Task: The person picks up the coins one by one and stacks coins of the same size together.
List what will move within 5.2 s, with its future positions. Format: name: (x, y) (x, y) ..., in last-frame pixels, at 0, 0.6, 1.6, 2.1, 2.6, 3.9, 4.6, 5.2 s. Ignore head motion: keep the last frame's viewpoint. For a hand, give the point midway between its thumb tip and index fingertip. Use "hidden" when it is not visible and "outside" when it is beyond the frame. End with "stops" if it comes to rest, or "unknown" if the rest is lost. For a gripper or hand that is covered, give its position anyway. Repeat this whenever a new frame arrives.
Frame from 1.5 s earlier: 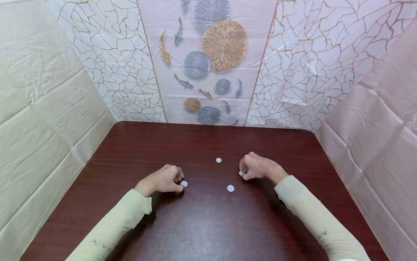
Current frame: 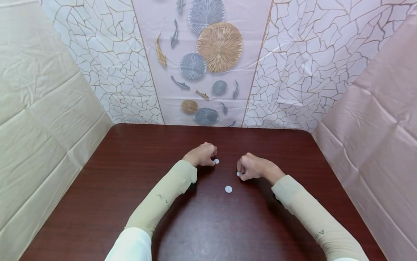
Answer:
small silver coin: (216, 161) (216, 161) (218, 161) (218, 161) (221, 163) (235, 172) (237, 173) (238, 174)
left hand: (219, 159) (220, 161) (220, 161) (220, 162) (224, 164) (238, 174) stops

